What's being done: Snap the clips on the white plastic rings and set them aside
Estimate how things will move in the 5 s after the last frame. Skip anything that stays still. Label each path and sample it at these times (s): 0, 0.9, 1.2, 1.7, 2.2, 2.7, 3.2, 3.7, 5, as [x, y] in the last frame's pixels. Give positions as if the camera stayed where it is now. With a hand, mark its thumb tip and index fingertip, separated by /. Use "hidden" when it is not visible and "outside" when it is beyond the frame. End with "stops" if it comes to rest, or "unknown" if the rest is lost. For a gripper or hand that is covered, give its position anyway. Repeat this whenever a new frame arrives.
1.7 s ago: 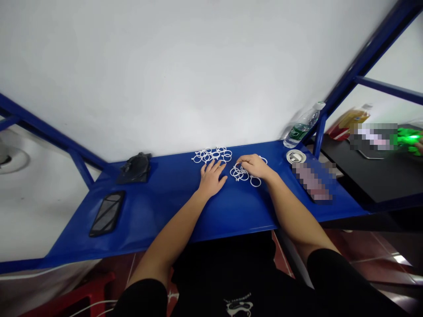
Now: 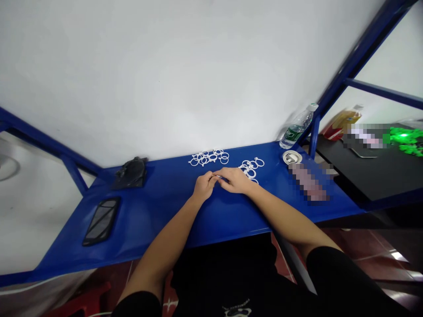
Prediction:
white plastic clip ring: [217, 177] [222, 180] [222, 181] [223, 182] [225, 183] [231, 191] stops
white plastic clip ring: [224, 160] [224, 160] [224, 160] [224, 160] [224, 160] [225, 160] [221, 174] [222, 173] [220, 177]
white plastic clip ring: [225, 155] [225, 155] [225, 155] [225, 155] [225, 155] [221, 161] [216, 168] [217, 171] [215, 176]
left hand: [218, 175]/[214, 183] [221, 178]/[218, 185] [221, 178]/[219, 183] [222, 180]/[221, 183] [224, 180]/[223, 183] [227, 179]/[229, 176] [215, 170]/[215, 163] [213, 171]/[215, 169] [212, 175]/[216, 173]
right hand: [220, 180]/[212, 176] [225, 178]/[221, 179] [225, 178]/[222, 180] [226, 179]/[224, 181] [227, 176]/[223, 179] [225, 159]/[225, 157] [221, 174]/[218, 175] [224, 173]/[220, 174] [218, 175]/[218, 176]

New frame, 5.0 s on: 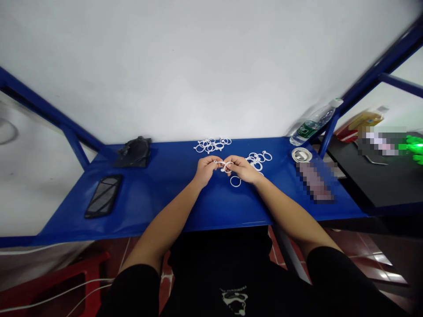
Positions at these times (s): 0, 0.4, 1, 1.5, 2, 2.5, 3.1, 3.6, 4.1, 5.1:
white plastic clip ring: [227, 166] [229, 162] [236, 158] [229, 164] [228, 163] [225, 163] [223, 163] [222, 165] [232, 166] hidden
white plastic clip ring: [221, 165] [222, 162] [232, 166] hidden hidden hidden hidden hidden hidden hidden
white plastic clip ring: [200, 149] [200, 149] [200, 149] [200, 149] [200, 149] [200, 149] [200, 149] [200, 149] [201, 150] [227, 163]
left hand: [218, 164]/[222, 162] [217, 163]/[223, 158] [229, 169]/[230, 161] [223, 162]/[225, 159] [227, 166]/[226, 164] [224, 162]/[224, 160] [218, 162]/[223, 161] [216, 163]/[221, 163] [212, 154]/[212, 150] [229, 169]/[229, 168]
right hand: [226, 164]/[224, 165] [227, 161]/[225, 163] [236, 155]/[228, 151] [230, 161]/[223, 155] [231, 160]/[223, 154] [228, 163]/[223, 157] [226, 163]/[221, 159] [225, 165]/[220, 163] [234, 159]/[228, 157] [230, 161]/[230, 163]

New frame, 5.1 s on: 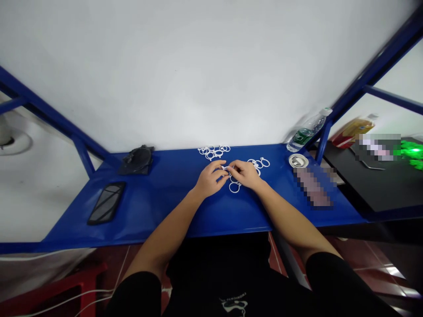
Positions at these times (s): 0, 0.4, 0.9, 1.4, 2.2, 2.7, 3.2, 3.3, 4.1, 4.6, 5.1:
white plastic clip ring: [210, 156] [210, 156] [210, 156] [210, 156] [208, 164] [224, 171] [223, 174] [222, 174] [224, 174] [224, 174] hidden
white plastic clip ring: hidden hidden hidden hidden [210, 157] [210, 157] [210, 157] [210, 157] [210, 157] [213, 166] [225, 167]
left hand: [227, 175]/[227, 174] [220, 171]/[224, 170] [221, 172]/[223, 171] [217, 171]/[222, 171] [212, 166]/[211, 165] [225, 170]/[226, 169] [223, 171]/[224, 171] [223, 172]/[223, 172] [222, 172]/[223, 161] [214, 168]/[216, 166] [220, 169]/[225, 166]

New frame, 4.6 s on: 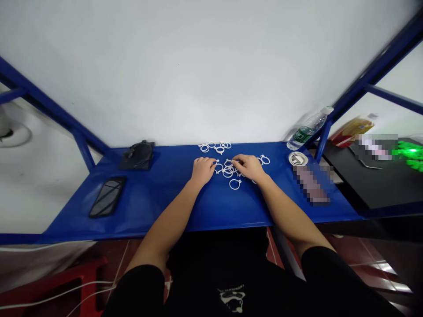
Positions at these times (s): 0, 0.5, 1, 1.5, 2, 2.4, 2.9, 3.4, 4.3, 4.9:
white plastic clip ring: [213, 162] [226, 163] [228, 165] [229, 168] [228, 171] hidden hidden hidden hidden hidden
white plastic clip ring: hidden [220, 150] [220, 150] [220, 150] [219, 149] [219, 149] [206, 159] [232, 167] [230, 167] [229, 161]
white plastic clip ring: hidden hidden hidden [227, 145] [227, 145] [221, 147] [210, 157] stops
left hand: [215, 165]/[216, 162] [221, 165]/[226, 162] [223, 167]/[229, 165] [227, 169]/[231, 167] [226, 154]/[228, 149] [222, 152]/[223, 150] [210, 161]/[212, 162] [231, 174]/[233, 171] [227, 167]/[227, 172] [219, 161]/[220, 161]
right hand: [232, 161]/[232, 162] [231, 163]/[227, 161] [232, 167]/[228, 168] [235, 167]/[230, 171] [239, 162]/[233, 164] [236, 162]/[233, 163] [224, 170]/[223, 164] [232, 160]/[225, 158] [234, 169]/[230, 172] [236, 163]/[229, 160]

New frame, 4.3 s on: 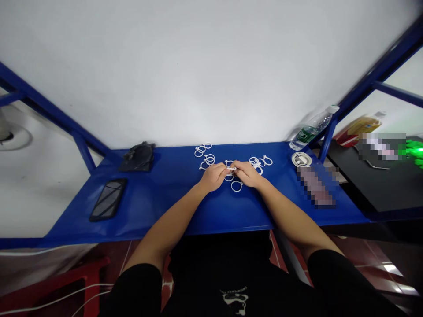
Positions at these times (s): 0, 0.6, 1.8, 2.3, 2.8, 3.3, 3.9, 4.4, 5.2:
white plastic clip ring: [210, 159] [214, 164] [228, 165] [227, 170] [225, 172] [221, 170] [221, 170] hidden hidden
white plastic clip ring: [204, 166] [204, 166] [204, 166] [204, 166] [204, 166] [207, 161] [209, 161] [228, 171] [227, 167]
left hand: [229, 169]/[228, 174] [220, 163]/[221, 162] [224, 167]/[229, 168] [224, 167]/[227, 167] [220, 170]/[223, 171] [211, 159]/[211, 156] [205, 159]/[205, 160] [225, 167]/[226, 167] [223, 167]/[228, 165]
right hand: [236, 171]/[232, 173] [238, 164]/[230, 162] [229, 166]/[226, 160] [228, 168]/[226, 169] [225, 172]/[226, 172] [231, 165]/[235, 167] [230, 167]/[229, 165] [228, 170]/[226, 170] [228, 168]/[231, 173]

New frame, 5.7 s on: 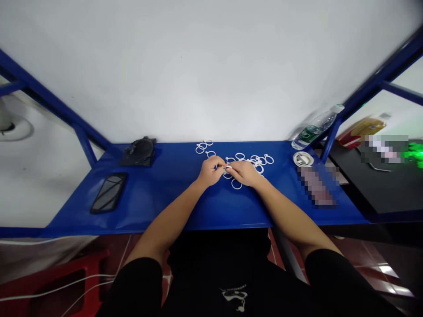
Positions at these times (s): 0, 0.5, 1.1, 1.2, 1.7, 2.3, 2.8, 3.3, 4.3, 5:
white plastic clip ring: [211, 155] [211, 155] [231, 159] [233, 162] [229, 163] [228, 165] [228, 165] [226, 167] [221, 167] hidden
white plastic clip ring: [200, 150] [200, 150] [200, 150] [200, 150] [200, 150] [200, 150] [200, 150] [200, 150] [212, 152] [230, 162]
left hand: [223, 165]/[226, 168] [213, 160]/[212, 156] [230, 166]/[229, 166] [233, 169]/[233, 169] [226, 165]/[229, 162] [225, 166]/[227, 167] [220, 166]/[222, 169] [221, 165]/[225, 159] [215, 157]/[215, 159] [231, 169]/[231, 170]
right hand: [226, 170]/[229, 173] [235, 158]/[234, 160] [234, 161]/[230, 157] [234, 161]/[229, 160] [232, 164]/[227, 163] [231, 165]/[227, 164] [228, 167]/[223, 164] [228, 166]/[225, 165] [235, 160]/[231, 157] [233, 161]/[228, 161]

